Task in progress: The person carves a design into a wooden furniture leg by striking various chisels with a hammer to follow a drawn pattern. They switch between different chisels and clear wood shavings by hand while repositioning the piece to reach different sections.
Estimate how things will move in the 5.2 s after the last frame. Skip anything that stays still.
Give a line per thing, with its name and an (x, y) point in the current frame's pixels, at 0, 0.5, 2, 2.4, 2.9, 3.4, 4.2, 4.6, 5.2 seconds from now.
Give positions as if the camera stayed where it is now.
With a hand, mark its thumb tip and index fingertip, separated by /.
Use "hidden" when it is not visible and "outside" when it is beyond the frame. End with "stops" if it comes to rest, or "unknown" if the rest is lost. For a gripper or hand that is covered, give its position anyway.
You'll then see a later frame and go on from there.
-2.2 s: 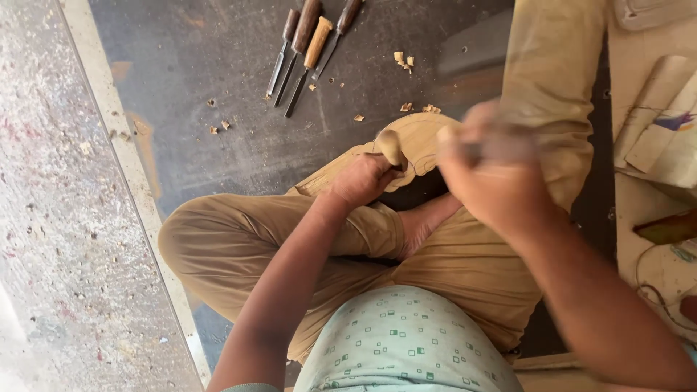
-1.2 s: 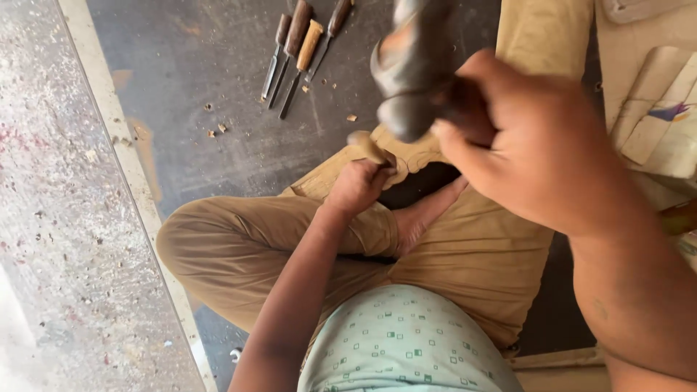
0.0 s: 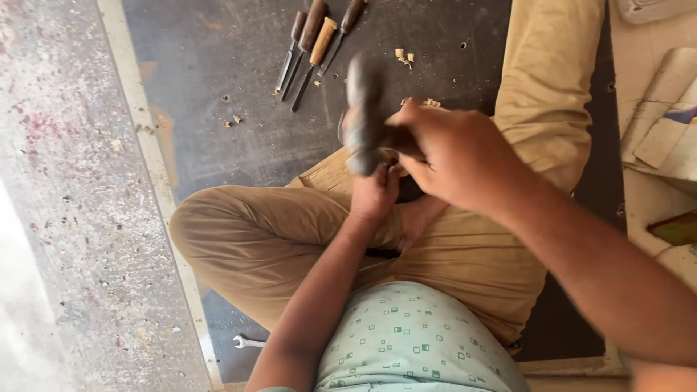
ball-peen hammer: (376, 125) (375, 110) (334, 203) (363, 182) (352, 183) (512, 159) (519, 146) (509, 151) (491, 163)
narrow chisel with pale wooden handle: (379, 159) (381, 159) hidden hidden hidden (332, 111) (345, 75) stops
gouge with orange wooden handle: (314, 63) (314, 63) (314, 63) (314, 63) (314, 63) (314, 63) (289, 52) (360, 162) (380, 170)
left hand: (396, 165)/(391, 170) (391, 166)/(389, 161) (396, 171)/(391, 167) (388, 166)/(388, 168) (397, 168)/(387, 161) (341, 135)/(342, 131) (311, 99)/(303, 102) (373, 157)/(374, 152) (376, 163)/(376, 156)
right hand: (403, 145)/(409, 130) (416, 155)/(400, 104) (366, 213)/(335, 185) (397, 198)/(367, 164) (385, 193)/(361, 169) (506, 177)/(507, 153) (519, 158)/(518, 138) (507, 172)/(508, 148) (491, 191)/(493, 156)

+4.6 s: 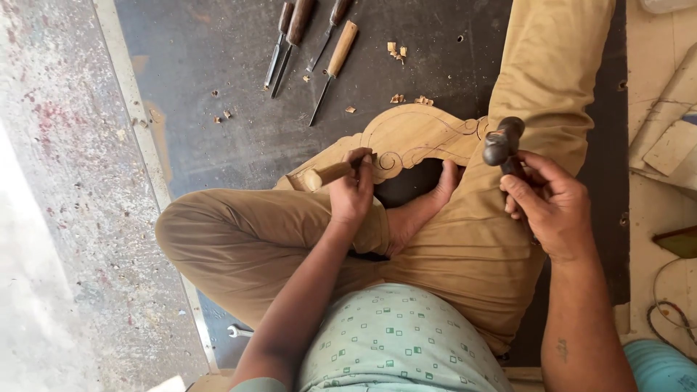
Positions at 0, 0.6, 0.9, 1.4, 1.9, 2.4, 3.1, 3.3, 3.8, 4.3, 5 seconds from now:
ball-peen hammer: (510, 158) (480, 176) (480, 191) (439, 142) (408, 149) (503, 152) (456, 151) (417, 156) (493, 155) (599, 157) (390, 152)
gouge with orange wooden handle: (340, 170) (354, 177) (368, 183) (366, 175) (368, 171) (370, 167) (360, 157) (368, 156) (368, 160) (368, 151) (385, 153)
left hand: (368, 158)/(369, 152) (372, 165)/(372, 156) (376, 169)/(379, 161) (378, 160)/(379, 146) (386, 165)/(383, 159) (378, 163)/(387, 150) (377, 155)/(383, 148) (385, 159)/(385, 155) (384, 160)/(388, 151) (391, 155)/(395, 152) (396, 164)/(403, 154)
right hand: (506, 181)/(509, 154) (478, 206)/(483, 168) (446, 227)/(463, 184) (439, 178)/(455, 164) (431, 179)/(444, 164) (454, 171)/(471, 174) (444, 196)/(447, 161) (401, 174)/(411, 163) (413, 170)/(435, 171) (422, 165)/(446, 184) (410, 167)/(425, 160)

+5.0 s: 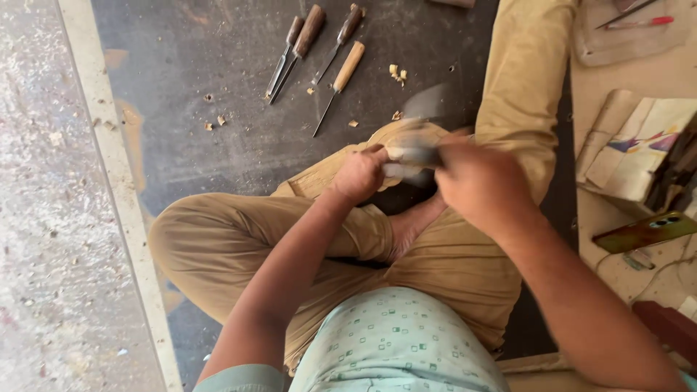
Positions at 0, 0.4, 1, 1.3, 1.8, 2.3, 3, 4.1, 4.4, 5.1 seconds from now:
ball-peen hammer: (423, 147) (657, 124) (643, 186) (451, 117) (426, 145) (440, 159) (429, 172) (491, 190) (569, 134) (422, 111)
gouge with orange wooden handle: (387, 156) (387, 149) (392, 151) (418, 178) (426, 185) (414, 169) (404, 181) (358, 170) (361, 167) (364, 144)
left hand: (384, 169)/(390, 160) (392, 165)/(399, 159) (394, 166)/(401, 159) (390, 175)/(406, 165) (396, 175)/(408, 171) (399, 178)/(414, 173) (399, 188)/(408, 183) (389, 166)/(385, 170) (389, 169)/(386, 169) (391, 162)/(382, 160)
right hand: (440, 159)/(455, 153) (503, 168)/(536, 177) (521, 157)/(538, 165) (455, 155)/(471, 141) (448, 177)/(462, 160) (454, 178)/(465, 167) (451, 193)/(465, 179) (479, 218)/(489, 219) (517, 187)/(534, 184) (443, 157)/(458, 136)

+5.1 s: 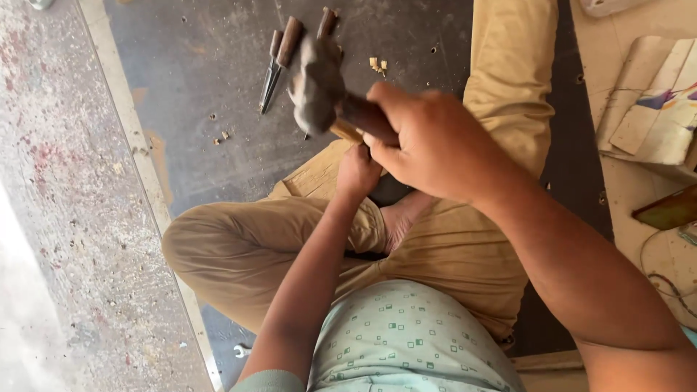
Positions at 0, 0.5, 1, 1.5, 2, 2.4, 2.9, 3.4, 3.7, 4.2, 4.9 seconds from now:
ball-peen hammer: (335, 98) (318, 105) (337, 117) (393, 125) (494, 163) (501, 160) (512, 135) (526, 99) (452, 138) (492, 157) (497, 182)
gouge with orange wooden handle: (354, 136) (347, 170) (355, 142) (349, 190) (374, 94) (412, 95) (404, 111) (404, 110) (404, 131) (366, 106) (422, 116)
left hand: (382, 150)/(375, 150) (380, 161)/(375, 160) (390, 151)/(381, 157) (383, 180)/(380, 176) (387, 149)/(390, 138) (399, 150)/(401, 142) (395, 152)/(404, 148) (397, 156)/(405, 150) (392, 157)/(412, 149) (378, 161)/(378, 156) (403, 147)/(422, 154)
right hand: (369, 141)/(377, 118) (369, 131)/(370, 113) (363, 124)/(374, 104) (420, 158)/(426, 141) (479, 190)/(491, 192) (480, 188)/(490, 187) (560, 152)/(563, 161) (483, 139)/(502, 129) (455, 158)/(472, 158) (471, 184)/(486, 186) (466, 208)/(477, 210)

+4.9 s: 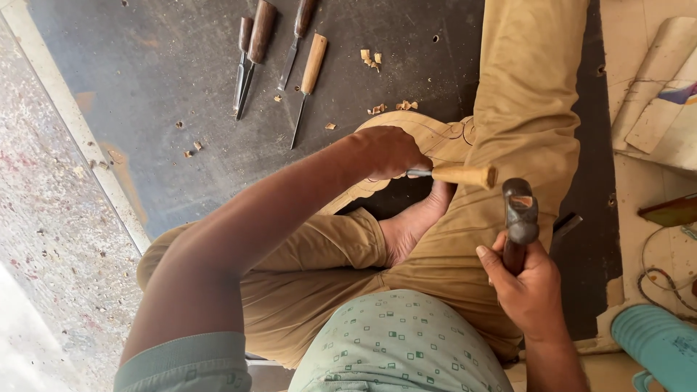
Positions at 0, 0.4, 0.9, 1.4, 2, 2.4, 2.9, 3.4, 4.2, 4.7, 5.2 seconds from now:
ball-peen hammer: (518, 223) (523, 230) (509, 205) (534, 198) (524, 195) (533, 195) (523, 181) (523, 177) (523, 166) (513, 176) (399, 128)
gouge with orange wooden handle: (438, 173) (435, 180) (432, 187) (415, 231) (277, 81) (284, 75) (296, 57) stops
chisel with dark worn handle: (297, 38) (297, 38) (297, 38) (297, 38) (297, 38) (297, 38) (293, 64) (302, 113) (336, 184) (334, 180) (341, 176)
left hand: (407, 168)/(428, 174) (407, 172)/(431, 180) (404, 176)/(421, 180) (391, 219)/(410, 217) (283, 120)/(281, 119) (280, 108)/(281, 103) (295, 91)/(299, 95) (333, 137)/(326, 129) (356, 167)/(354, 155) (358, 165)/(356, 158) (363, 166)/(361, 162)
right hand: (481, 251)/(493, 254) (486, 253)/(498, 257) (496, 225)/(513, 231) (502, 221)/(522, 215) (496, 219)/(511, 223) (505, 221)/(514, 223) (495, 204)/(509, 200) unknown

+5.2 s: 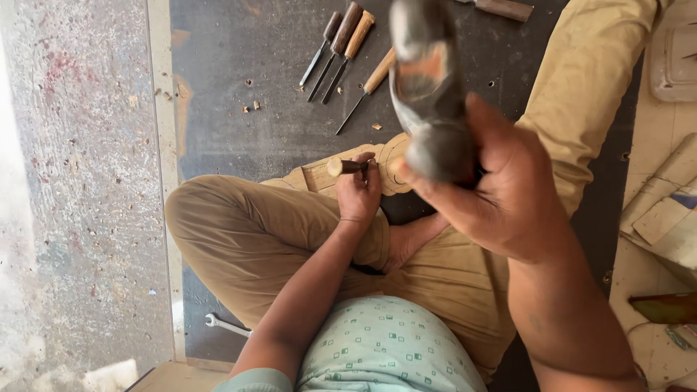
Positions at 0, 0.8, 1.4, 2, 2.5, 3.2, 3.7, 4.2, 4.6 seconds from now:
ball-peen hammer: (436, 109) (338, 149) (347, 149) (341, 145) (351, 125) (407, 52) (372, 111) (482, 188) (503, 214)
chisel with dark worn handle: (353, 167) (355, 173) (353, 157) (350, 139) (356, 148) (361, 142) (374, 135) (409, 134) (426, 150)
left hand: (373, 167)/(371, 164) (378, 171)/(370, 170) (370, 164)/(369, 168) (374, 159)/(372, 158) (379, 152)/(378, 149) (381, 145)/(382, 137) (390, 145)/(386, 143) (398, 160)/(399, 151) (403, 163)/(422, 157)
right hand: (406, 175)/(421, 167) (379, 155)/(374, 135) (369, 148)/(381, 132) (388, 152)/(388, 136) (394, 146)/(405, 127) (417, 104)/(438, 89) (404, 137)/(414, 120) (452, 214)/(462, 212) (466, 235)/(474, 227)

